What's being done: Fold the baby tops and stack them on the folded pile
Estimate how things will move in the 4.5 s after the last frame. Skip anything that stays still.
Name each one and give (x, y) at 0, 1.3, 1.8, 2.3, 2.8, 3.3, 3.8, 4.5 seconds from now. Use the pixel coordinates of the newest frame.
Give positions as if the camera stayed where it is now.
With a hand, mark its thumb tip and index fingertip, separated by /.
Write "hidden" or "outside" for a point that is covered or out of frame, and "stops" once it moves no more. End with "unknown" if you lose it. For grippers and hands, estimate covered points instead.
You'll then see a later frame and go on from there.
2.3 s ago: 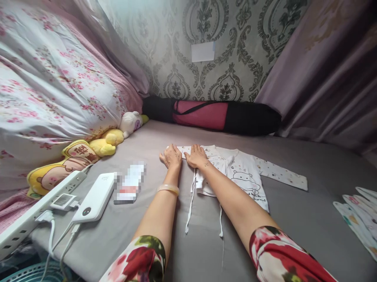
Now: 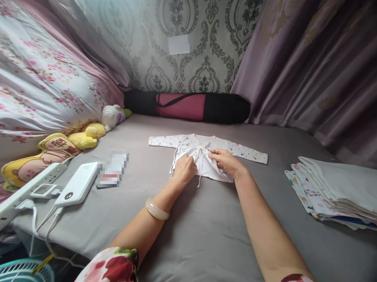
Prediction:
left hand: (192, 163)/(193, 166) (202, 167)/(199, 174) (200, 149)/(199, 149) (201, 145)/(200, 144) (198, 145)/(195, 143) (198, 164)/(198, 152) (199, 164)/(199, 162) (210, 165)/(207, 166)
right hand: (207, 157)/(207, 155) (203, 167)/(205, 170) (228, 164)/(232, 170) (227, 159)/(228, 166) (226, 160)/(229, 166) (219, 176)/(229, 182) (224, 175)/(230, 180) (210, 141)/(209, 144)

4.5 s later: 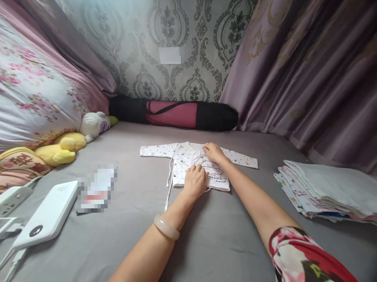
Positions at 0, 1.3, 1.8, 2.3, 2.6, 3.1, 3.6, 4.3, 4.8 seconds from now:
white patterned baby top with ties: (199, 164) (200, 166) (199, 164) (199, 164) (199, 163) (198, 163) (198, 165) (207, 169) (205, 167)
left hand: (208, 174)/(204, 174) (189, 165)/(190, 167) (176, 176)/(172, 181) (173, 180)/(172, 182) (172, 181)/(171, 183) (173, 180)/(172, 183) (167, 171)/(165, 175) unknown
right hand: (205, 149)/(203, 152) (196, 157)/(199, 149) (192, 149)/(192, 150) (194, 147)/(193, 145) (190, 148)/(190, 144) (176, 149)/(182, 143) (181, 154)/(178, 153) (163, 210)/(164, 213) (218, 162)/(217, 166)

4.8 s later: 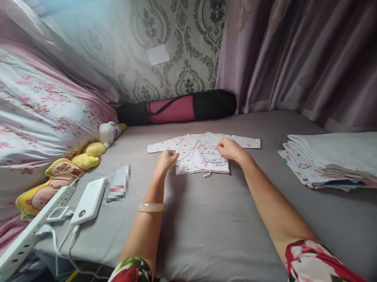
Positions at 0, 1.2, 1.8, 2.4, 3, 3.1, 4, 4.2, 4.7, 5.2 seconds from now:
right hand: (217, 148)/(217, 152) (205, 153)/(207, 145) (198, 162)/(197, 154) (194, 168)/(193, 158) (194, 172)/(192, 163) (195, 179)/(191, 167) (234, 144)/(232, 147) (255, 139)/(260, 140) (256, 134)/(254, 134) (245, 126)/(244, 125)

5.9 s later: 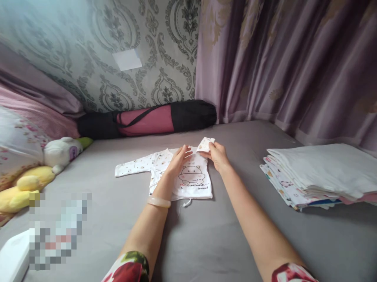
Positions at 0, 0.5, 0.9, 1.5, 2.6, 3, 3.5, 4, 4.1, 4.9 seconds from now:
left hand: (185, 145)/(190, 146) (185, 152)/(184, 148) (181, 152)/(184, 145) (177, 151)/(178, 145) (177, 158)/(178, 159) (175, 156)/(173, 157) (174, 152)/(173, 154) (171, 151)/(166, 153) (167, 151)/(163, 153) (143, 160)/(144, 160)
right hand: (207, 142)/(204, 142) (219, 137)/(209, 140) (212, 145)/(207, 145) (201, 159)/(200, 151) (191, 156)/(197, 149) (197, 147)/(199, 145) (191, 148)/(195, 142) (188, 152)/(195, 145) (188, 151)/(195, 145) (177, 157)/(181, 150)

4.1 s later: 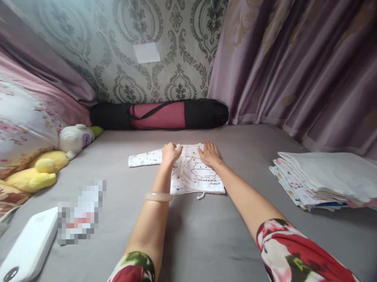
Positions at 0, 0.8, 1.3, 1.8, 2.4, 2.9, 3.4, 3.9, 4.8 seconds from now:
left hand: (181, 147)/(176, 148) (157, 153)/(157, 153) (145, 155)/(143, 157) (139, 159)/(129, 160) (137, 154)/(133, 153) (142, 140)/(136, 140) (160, 137)/(154, 137) (164, 133)/(170, 133) (169, 159)/(167, 146)
right hand: (200, 149)/(206, 143) (189, 153)/(193, 147) (181, 156)/(186, 148) (175, 155)/(181, 148) (169, 157)/(168, 153) (165, 160)/(165, 151) (180, 140)/(175, 145) (191, 142)/(185, 145) (200, 148)/(200, 140)

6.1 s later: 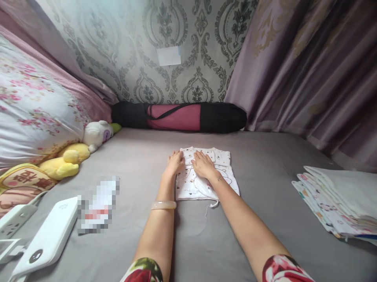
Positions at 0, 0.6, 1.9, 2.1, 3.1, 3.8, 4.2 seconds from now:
left hand: (182, 159)/(186, 157) (172, 154)/(173, 150) (182, 153)/(186, 148) (185, 154)/(189, 149) (195, 159)/(193, 155) (194, 159)/(194, 157) (179, 165)/(173, 162)
right hand: (193, 160)/(195, 153) (182, 156)/(184, 152) (190, 157)/(194, 150) (190, 157)/(193, 150) (214, 156)/(217, 151) (218, 190)/(211, 180) (242, 194)/(240, 187)

